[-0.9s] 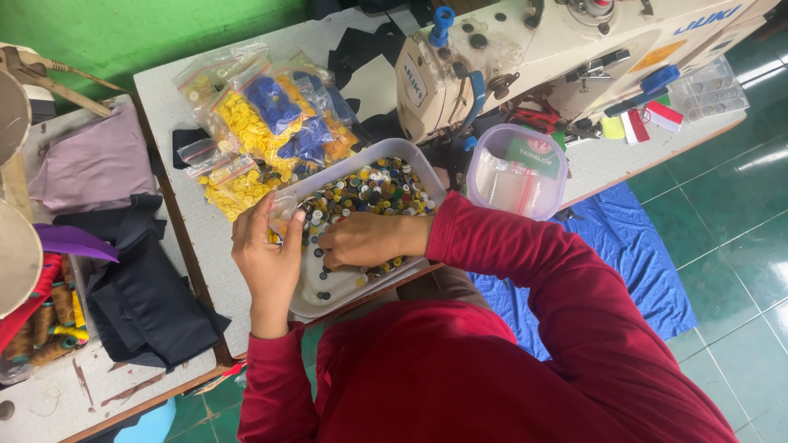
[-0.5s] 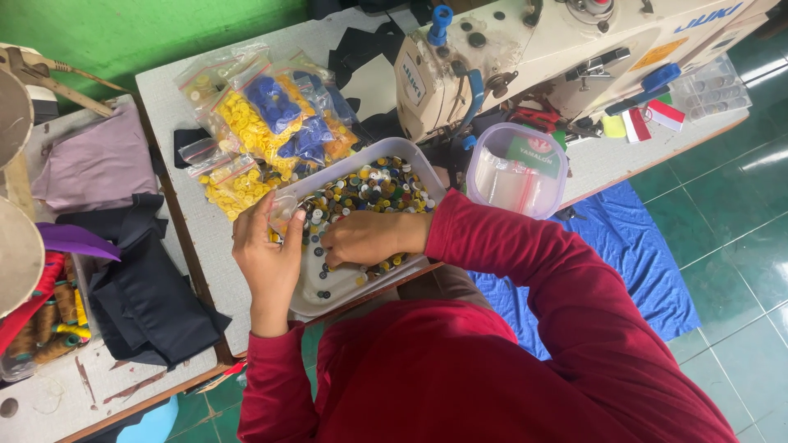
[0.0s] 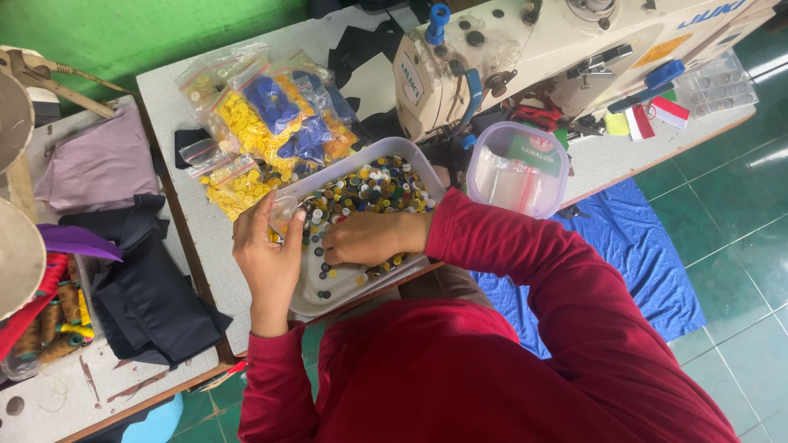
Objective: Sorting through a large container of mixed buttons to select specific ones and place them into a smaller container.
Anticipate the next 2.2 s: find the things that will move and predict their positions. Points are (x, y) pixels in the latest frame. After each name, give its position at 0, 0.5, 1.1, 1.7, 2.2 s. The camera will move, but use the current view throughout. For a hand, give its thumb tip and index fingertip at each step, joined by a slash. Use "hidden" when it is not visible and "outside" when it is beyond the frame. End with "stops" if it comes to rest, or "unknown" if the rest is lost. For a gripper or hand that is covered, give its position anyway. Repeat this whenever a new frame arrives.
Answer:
right hand: (344, 253)/(346, 259) (287, 213)/(274, 207) (360, 219)/(359, 226) (342, 233)/(337, 225) (344, 240)/(335, 233)

